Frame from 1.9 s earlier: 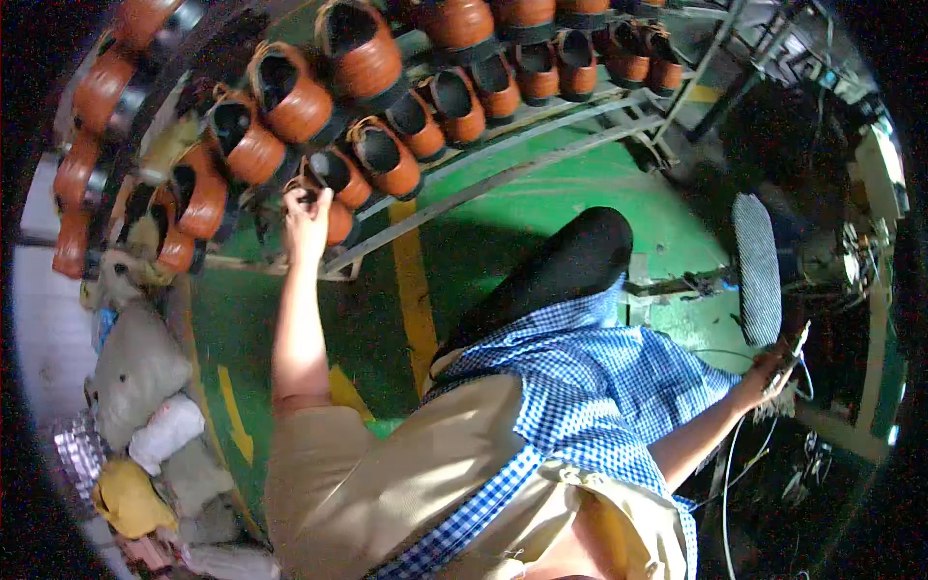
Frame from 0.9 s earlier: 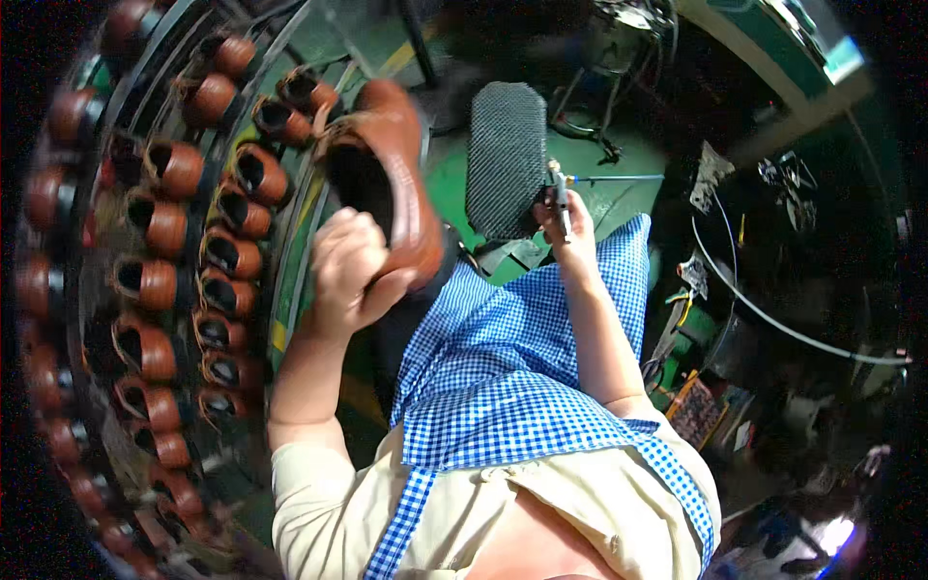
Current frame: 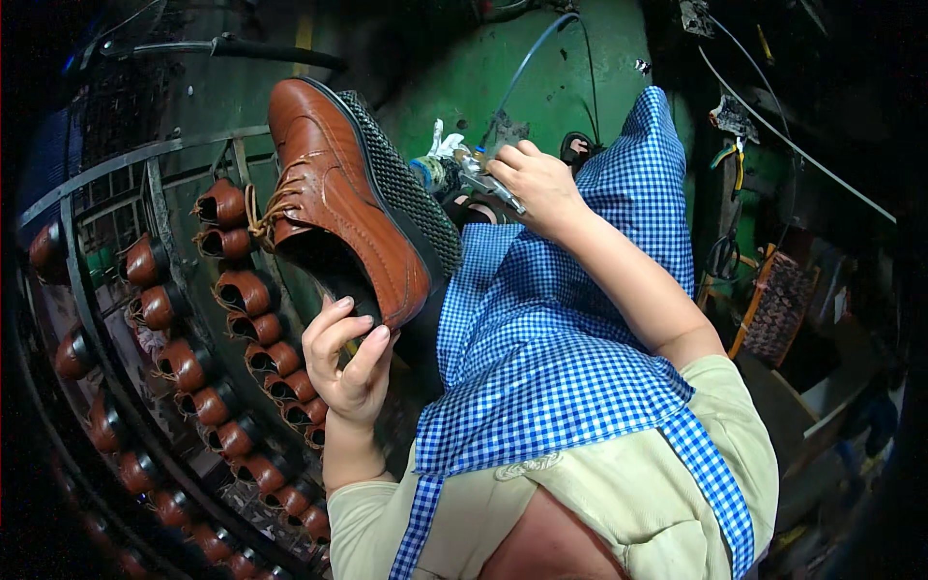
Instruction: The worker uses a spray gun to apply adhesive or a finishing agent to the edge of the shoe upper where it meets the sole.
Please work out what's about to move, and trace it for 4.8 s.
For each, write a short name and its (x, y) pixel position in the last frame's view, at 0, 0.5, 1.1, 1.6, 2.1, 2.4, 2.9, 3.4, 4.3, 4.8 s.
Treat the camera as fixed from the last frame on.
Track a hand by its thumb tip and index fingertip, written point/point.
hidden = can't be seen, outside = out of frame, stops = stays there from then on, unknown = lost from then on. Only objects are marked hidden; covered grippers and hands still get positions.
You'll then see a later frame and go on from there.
metal spray gun with blue hose: (487, 180) (503, 170) (526, 219) (486, 246) (481, 250) (492, 250) (479, 247) (473, 249) (500, 276) (517, 308)
left hand: (393, 332)/(389, 330) (385, 334)/(384, 336) stops
right hand: (489, 199)/(494, 173) (509, 180)/(512, 167) (511, 245)/(520, 217) (480, 266)/(481, 234) (480, 263)/(480, 230) (483, 270)/(485, 236) (472, 265)/(475, 234) (471, 268)/(471, 239) (500, 285)/(507, 263) (518, 310)/(515, 284)

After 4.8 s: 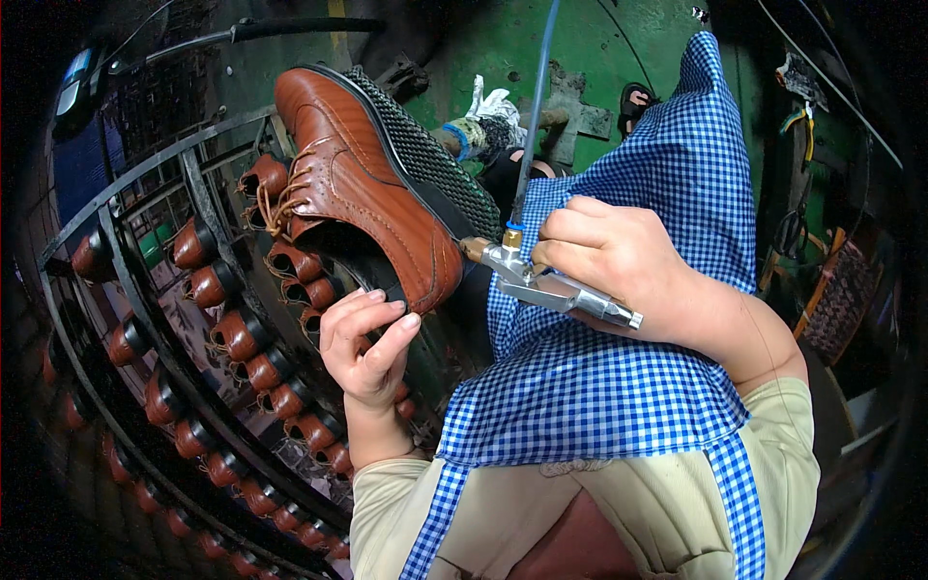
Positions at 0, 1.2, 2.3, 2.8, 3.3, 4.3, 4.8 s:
brown leather lace-up shoe: (362, 191) (364, 190) (369, 190) (363, 190) (362, 192) (371, 197) (380, 183)
metal spray gun with blue hose: (548, 286) (564, 189) (565, 185) (512, 236) (506, 241) (575, 291) (592, 248)
swivelling mesh-covered shoe stand: (426, 159) (422, 162) (426, 163) (412, 148) (412, 147) (429, 154) (433, 123)
left hand: (415, 314)/(416, 317) (416, 319)/(413, 318) (418, 330)/(418, 332) (417, 331)/(416, 333) (419, 333)/(417, 334) (432, 301)/(425, 287) (447, 230)/(439, 183)
right hand: (550, 287)/(545, 260) (559, 193)/(571, 168) (554, 205)/(556, 175) (506, 259)/(507, 227) (499, 259)/(506, 228) (571, 299)/(578, 275) (569, 264)/(589, 231)

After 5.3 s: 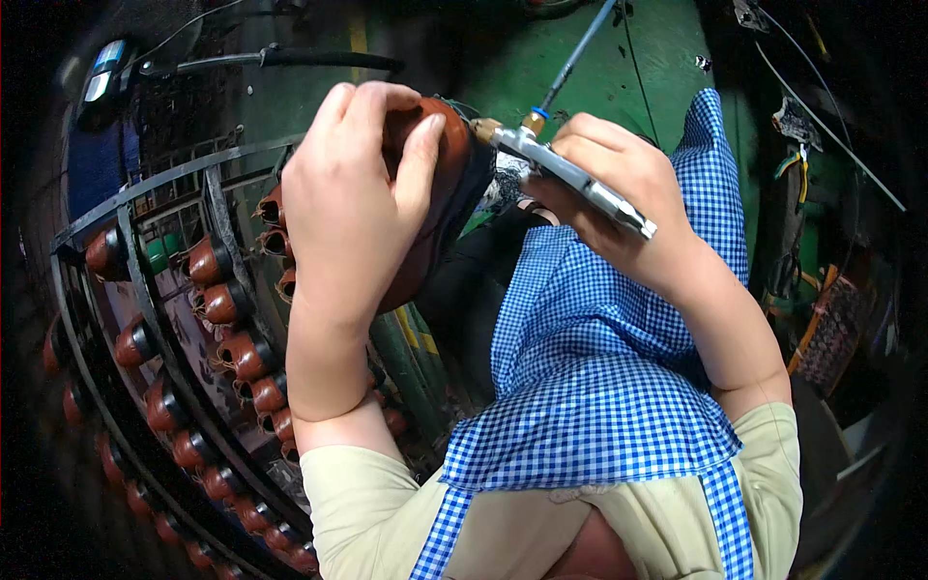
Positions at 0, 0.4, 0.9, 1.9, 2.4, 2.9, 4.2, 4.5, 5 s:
brown leather lace-up shoe: (432, 196) (402, 220) (401, 231) (404, 224) (401, 231) (417, 234) (476, 154) (431, 183) (397, 199)
metal spray gun with blue hose: (563, 174) (515, 141) (493, 192) (522, 246) (561, 296) (593, 331) (619, 196) (559, 124) (492, 131)
swivelling mesh-covered shoe stand: (476, 167) (458, 185) (452, 178) (443, 167) (448, 177) (460, 190) hidden (475, 174) (454, 214)
left hand: (430, 119)/(406, 103) (396, 82)/(363, 78) (365, 86)/(337, 100) (417, 349)/(414, 324) (426, 346)/(431, 323) (460, 335)/(472, 303) (510, 170)/(471, 105) (466, 97)/(407, 76) (403, 72)/(351, 83)
right hand: (529, 194)/(548, 170) (485, 163)/(505, 146) (477, 209)/(490, 193) (512, 258)/(518, 233) (558, 300)/(568, 284) (592, 336)/(602, 313) (601, 205)/(615, 190) (527, 139)/(549, 128) (466, 148)/(488, 135)

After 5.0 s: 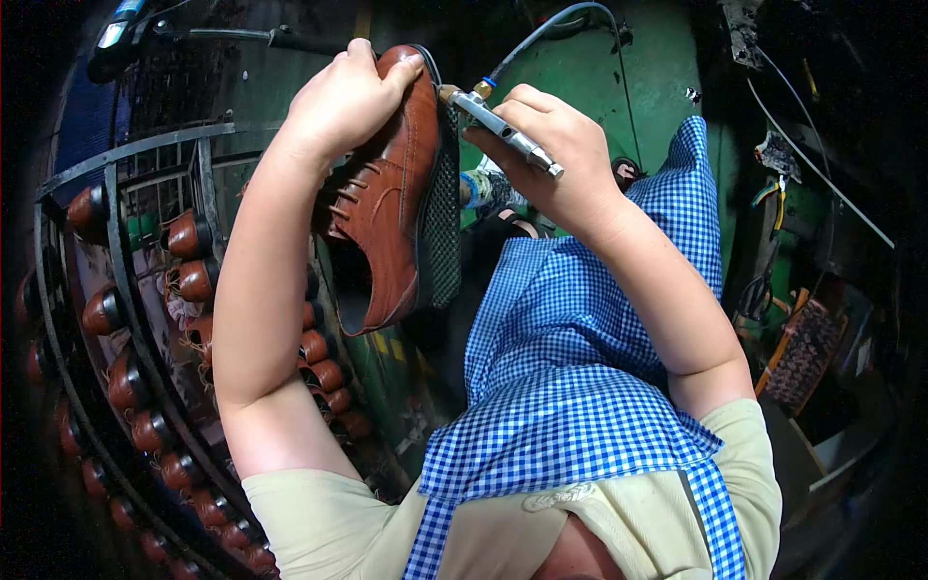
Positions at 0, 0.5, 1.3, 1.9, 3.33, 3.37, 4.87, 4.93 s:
brown leather lace-up shoe: (389, 188) (381, 196) (386, 194) (384, 199) (404, 232) (395, 239) (432, 251) (430, 252)
metal spray gun with blue hose: (499, 128) (488, 174) (488, 233) (493, 273) (636, 165) (634, 166) (540, 246) (537, 246)
swivelling mesh-covered shoe stand: (444, 210) (449, 215) (451, 188) (446, 178) (468, 149) stops
left hand: (418, 61)/(360, 67) (396, 59)/(342, 70) (384, 54)/(330, 69) (389, 50)/(330, 67) (371, 278)/(378, 232) (374, 295)/(378, 245) (417, 320)/(424, 271) (417, 319)/(424, 270)
right hand: (471, 141)/(494, 131) (469, 187)/(489, 173) (474, 238)/(488, 222) (484, 279)/(493, 260) (611, 174)/(623, 161) (609, 175)/(621, 161) (527, 263)/(525, 229) (525, 262)/(524, 229)

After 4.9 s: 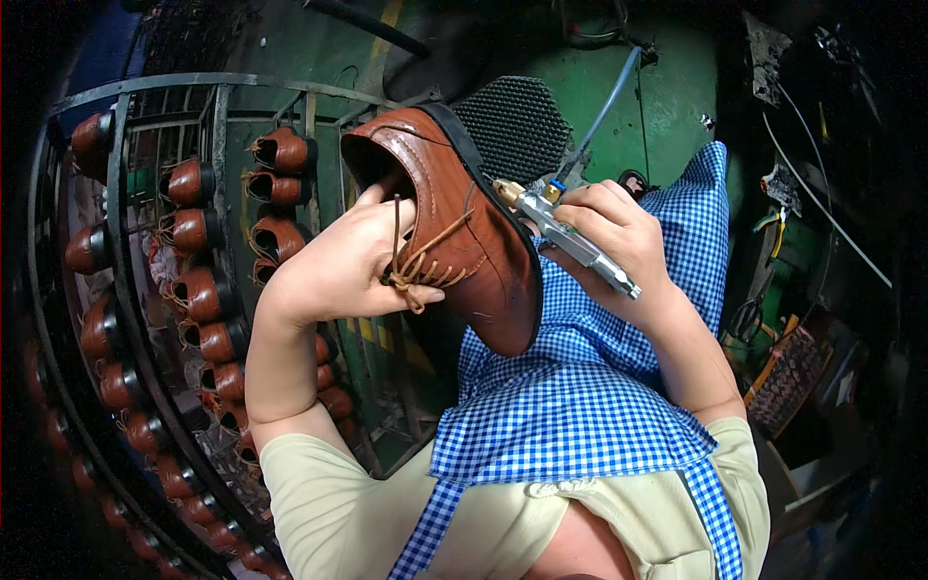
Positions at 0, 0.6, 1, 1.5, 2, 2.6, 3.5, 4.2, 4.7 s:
brown leather lace-up shoe: (454, 229) (454, 228) (457, 224) (456, 221) (462, 219) (368, 273) (350, 443) (312, 423) (301, 439)
metal spray gun with blue hose: (563, 236) (551, 231) (548, 238) (548, 234) (638, 141) (575, 204) (648, 102) (691, 88) (692, 46)
left hand: (432, 297)/(446, 247) (427, 304)/(448, 241) (433, 301)/(446, 252) (434, 301)/(448, 247) (427, 302)/(449, 234) (402, 355)/(393, 343) (343, 453)/(350, 440) (296, 420)/(296, 414) (320, 357)/(318, 369)
right hand: (547, 252)/(553, 218) (539, 244)/(542, 211) (544, 246)/(542, 214) (536, 242)/(541, 212) (610, 148)/(625, 140) (581, 210)/(575, 192) (644, 114)/(641, 97) (680, 98)/(683, 82) (676, 63)/(670, 40)

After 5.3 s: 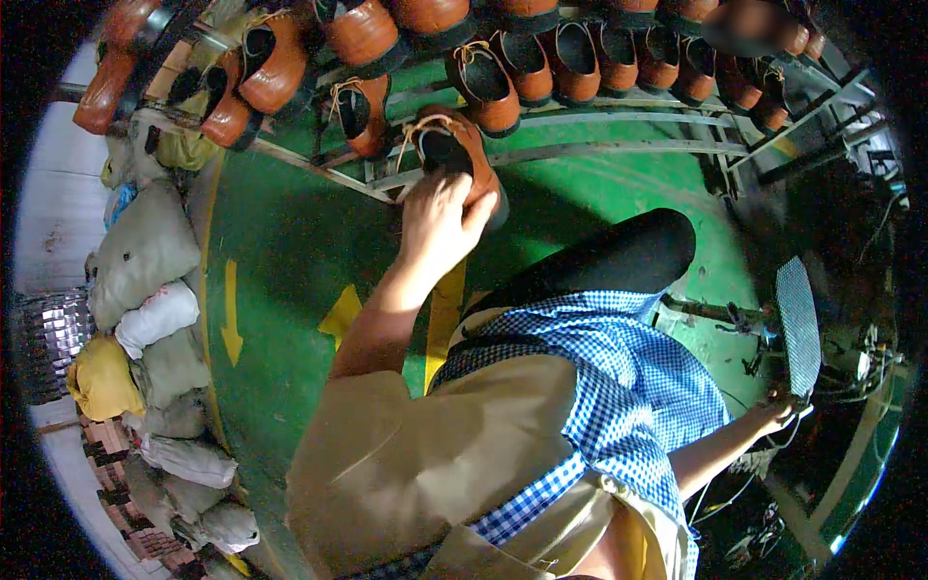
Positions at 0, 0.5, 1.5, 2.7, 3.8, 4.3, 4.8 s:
brown leather lace-up shoe: (461, 159) (557, 225) (825, 354) stops
metal spray gun with blue hose: (793, 409) (796, 392) (768, 376) (772, 382) (787, 387) (762, 404) (759, 413)
left hand: (490, 198)/(464, 197) (559, 291)/(550, 242) (767, 366)/(800, 360) (734, 383)/(721, 401) (798, 397)/(802, 393) (797, 391)/(785, 401) (790, 400)/(776, 402)
right hand: (799, 395)/(808, 387) (794, 385)/(805, 377) (755, 361)/(774, 365) (752, 380)/(778, 392) (539, 458)/(540, 463) (583, 527)/(582, 522) (647, 577)/(647, 568)

